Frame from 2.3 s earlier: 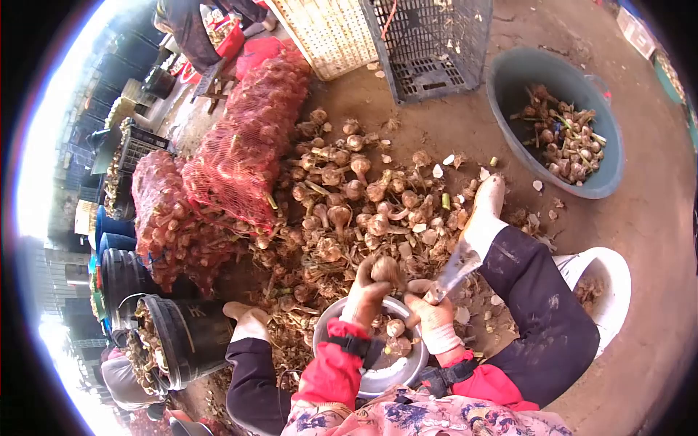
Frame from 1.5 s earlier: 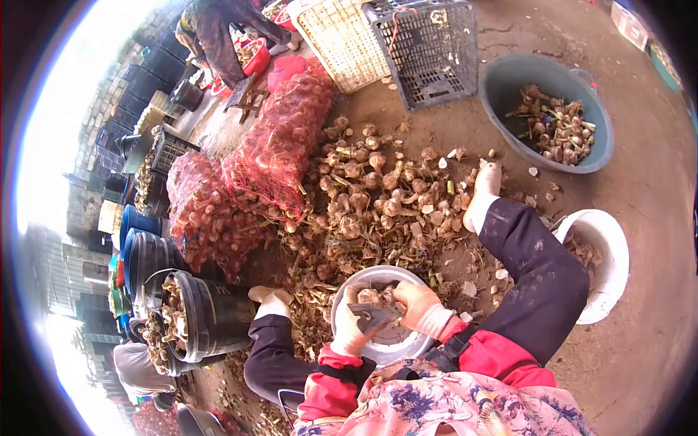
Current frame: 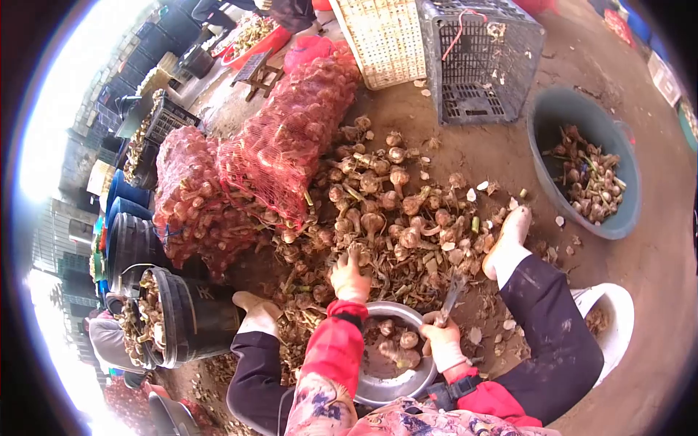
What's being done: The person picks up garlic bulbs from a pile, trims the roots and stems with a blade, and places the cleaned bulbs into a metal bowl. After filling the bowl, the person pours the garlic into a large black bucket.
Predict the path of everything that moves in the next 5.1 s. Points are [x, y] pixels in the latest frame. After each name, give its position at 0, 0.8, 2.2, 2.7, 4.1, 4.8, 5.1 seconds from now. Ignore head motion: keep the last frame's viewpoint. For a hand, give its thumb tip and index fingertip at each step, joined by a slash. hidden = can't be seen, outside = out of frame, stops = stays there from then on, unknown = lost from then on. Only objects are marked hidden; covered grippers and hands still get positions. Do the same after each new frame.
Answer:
wide-bladed knife: [449, 301] [409, 331] [423, 336] [480, 301] [532, 293] [502, 285] [483, 303]
garlic bulb: [358, 255] [368, 313] [385, 333] [390, 344] hidden hidden hidden
garlic bulb: hidden hidden hidden hidden [454, 296] [460, 317] [430, 347]
left hand: [368, 273]/[356, 251] [385, 332]/[355, 290] [383, 343]/[379, 323] [403, 353]/[396, 334] [435, 320]/[435, 303] [461, 352]/[457, 296] [444, 369]/[430, 316]
right hand: [421, 326]/[426, 321] [423, 338]/[425, 324] [425, 347]/[429, 336] [448, 317]/[447, 315] [495, 330]/[477, 302] [462, 326]/[464, 302] [448, 339]/[441, 329]

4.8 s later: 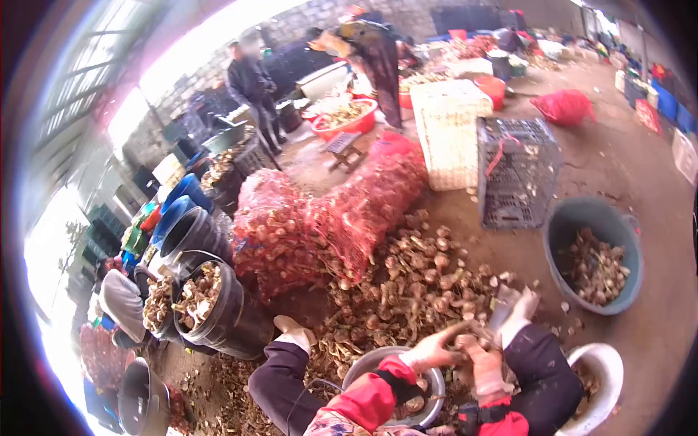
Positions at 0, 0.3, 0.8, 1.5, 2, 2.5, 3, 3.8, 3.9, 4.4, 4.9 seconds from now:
wide-bladed knife: [497, 316] [483, 328] [416, 370] [423, 363] [481, 345] [458, 344] [477, 334] [408, 379] [406, 382] [430, 366] [471, 355]
garlic bulb: [467, 336] [442, 355] [417, 355] [387, 352] [405, 380] hidden hidden hidden hidden hidden hidden
garlic bulb: hidden hidden hidden hidden hidden [385, 284] [432, 350] [411, 362] [411, 364] [382, 350] [411, 366]
left hand: [464, 358]/[466, 324] [449, 371]/[446, 337] [428, 367]/[421, 344] [395, 360]/[391, 346] [411, 375]/[408, 365] [386, 296]/[385, 292] [410, 379]/[408, 351] [421, 385]/[411, 353] [423, 386]/[412, 354] [385, 363]/[384, 339] [410, 373]/[414, 366]
right hand: [467, 340]/[471, 328] [456, 349]/[452, 344] [433, 379]/[430, 365] [426, 377]/[429, 368] [452, 362]/[455, 358] [433, 362]/[437, 357] [442, 351]/[440, 342] [423, 384]/[423, 374] [427, 382]/[427, 373] [430, 374]/[435, 367] [447, 373]/[449, 371]

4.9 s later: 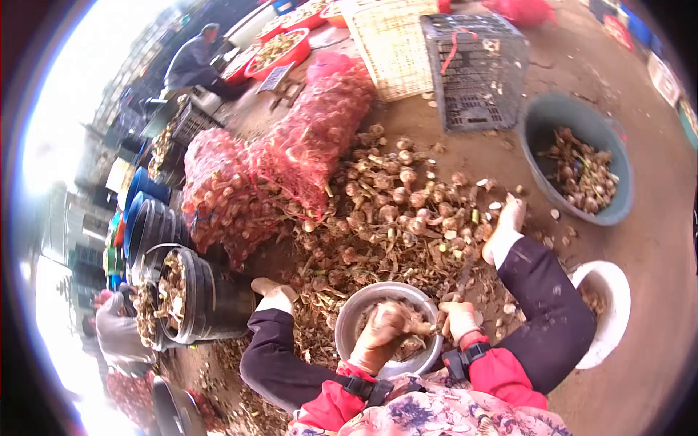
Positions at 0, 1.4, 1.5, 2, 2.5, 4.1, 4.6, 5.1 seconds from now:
wide-bladed knife: [462, 281] [402, 309] [394, 322] [457, 291] [397, 311] [510, 240] [543, 258] [423, 295]
garlic bulb: hidden [379, 296] [388, 301] [406, 344] [369, 311] hidden hidden hidden
garlic bulb: hidden hidden hidden hidden hidden [451, 283] [467, 260] [405, 286]
left hand: [395, 328]/[399, 315] [398, 312]/[379, 279] [400, 320]/[384, 290] [421, 353]/[402, 315] [373, 314]/[375, 301] [428, 287]/[431, 279] [466, 311]/[447, 258] [423, 310]/[397, 265]
right hand: [440, 306]/[442, 302] [416, 318]/[414, 308] [413, 325]/[410, 314] [447, 299]/[447, 294] [411, 322]/[408, 309] [483, 255]/[501, 230] [503, 262]/[506, 254] [425, 308]/[428, 295]

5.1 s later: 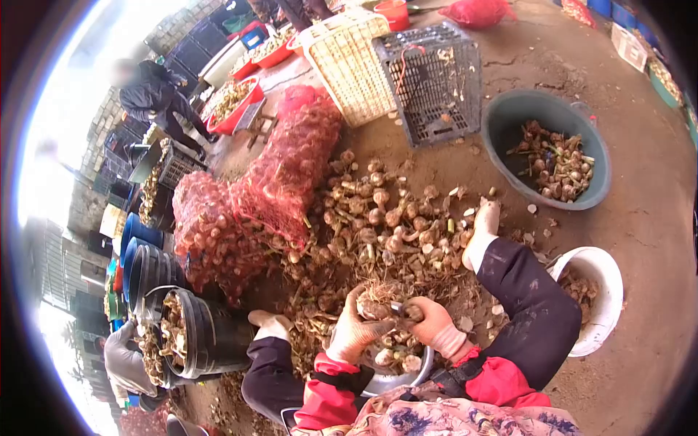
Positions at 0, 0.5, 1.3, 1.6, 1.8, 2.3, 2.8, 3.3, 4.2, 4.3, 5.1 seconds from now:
wide-bladed knife: [397, 310] [379, 339] [395, 329] [459, 279] [436, 279] [439, 266] [379, 351] [435, 300] [438, 306] [441, 286] [448, 268]
garlic bulb: [375, 303] [375, 320] [335, 335] [383, 345] hidden hidden hidden hidden hidden hidden hidden
garlic bulb: hidden hidden hidden hidden [361, 259] [382, 286] [368, 336] [365, 350] [354, 324] [373, 325] hidden
left hand: [394, 323]/[368, 284] [392, 340]/[367, 309] [332, 354]/[338, 327] [386, 340]/[376, 320] [370, 268]/[349, 249] [361, 301]/[358, 298] [380, 351]/[367, 321] [385, 357]/[360, 332] [361, 327]/[365, 318] [377, 321]/[372, 311] [381, 324]/[372, 291]
right hand: [401, 321]/[403, 309] [402, 336]/[396, 326] [398, 344]/[398, 340] [429, 302]/[431, 296] [409, 304]/[413, 298] [405, 287]/[405, 279] [403, 352]/[397, 341] [431, 307]/[431, 305] [423, 317]/[427, 310] [419, 312]/[424, 304] [407, 286]/[412, 272]

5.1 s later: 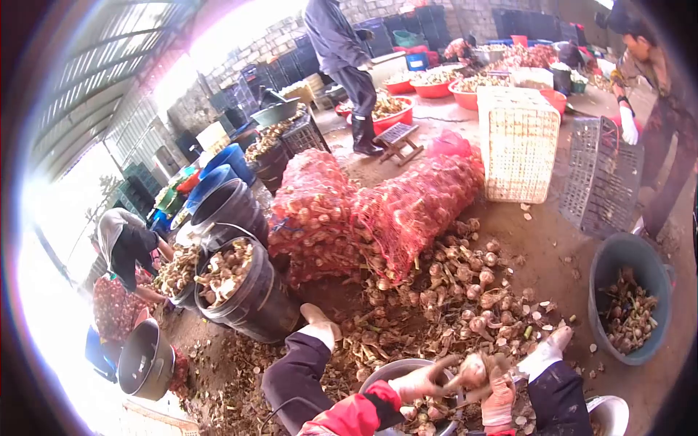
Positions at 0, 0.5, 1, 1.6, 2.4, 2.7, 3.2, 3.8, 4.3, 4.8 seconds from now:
wide-bladed knife: [528, 368] [452, 406] [424, 410] [492, 381] [471, 393] [499, 378] [517, 370] [445, 403] [418, 411] [446, 397]
garlic bulb: [473, 372] [424, 397] [432, 398] [437, 388] [420, 361] [425, 406] hidden hidden hidden hidden
garlic bulb: hidden hidden hidden hidden hidden hidden [474, 338] [435, 389] [427, 398] [403, 380]
left hand: [453, 389]/[456, 358] [435, 419]/[432, 383] [440, 427]/[434, 387] [457, 410]/[438, 368] [412, 364]/[434, 355] [455, 358]/[451, 338] [479, 347]/[474, 327] [444, 409]/[437, 372] [438, 419]/[427, 389] [404, 391]/[405, 376]
right hand: [489, 368]/[497, 359] [454, 420]/[461, 410] [435, 418]/[440, 407] [473, 388]/[478, 385] [455, 401]/[460, 397] [469, 384]/[474, 382] [483, 369]/[491, 364] [437, 408]/[445, 396] [429, 420]/[436, 408] [446, 404]/[453, 398]

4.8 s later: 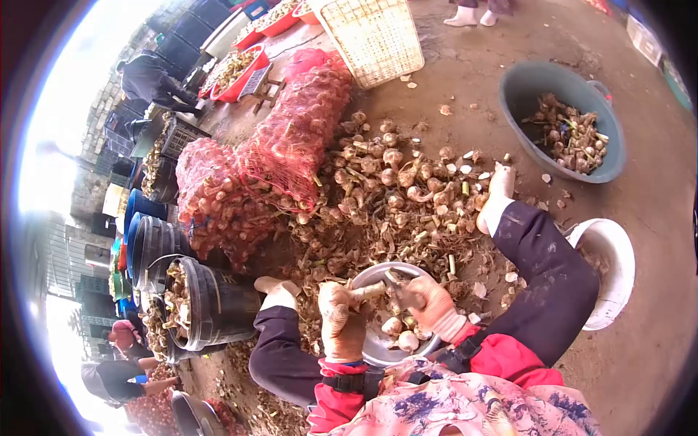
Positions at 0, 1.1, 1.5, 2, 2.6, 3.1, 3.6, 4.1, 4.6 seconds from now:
wide-bladed knife: [401, 294] [456, 238] [453, 240] [447, 238] [389, 321] [425, 275] [452, 265] [445, 243] [402, 283]
garlic bulb: hidden hidden hidden [417, 261] [390, 302] [359, 302] [375, 307] hidden hidden
left hand: [343, 311]/[339, 295] [369, 232]/[369, 225] [407, 220]/[404, 207] [418, 289]/[407, 258] [411, 322]/[387, 288] [375, 313]/[351, 288] [381, 313]/[391, 290] [386, 230]/[387, 228] [409, 276]/[390, 253]
right hand: [406, 300]/[409, 292] [428, 261]/[429, 260] [423, 264]/[426, 261] [420, 264]/[421, 255] [417, 319]/[411, 313] [424, 286]/[424, 279] [436, 288]/[439, 281] [421, 264]/[424, 262] [413, 290]/[414, 276]

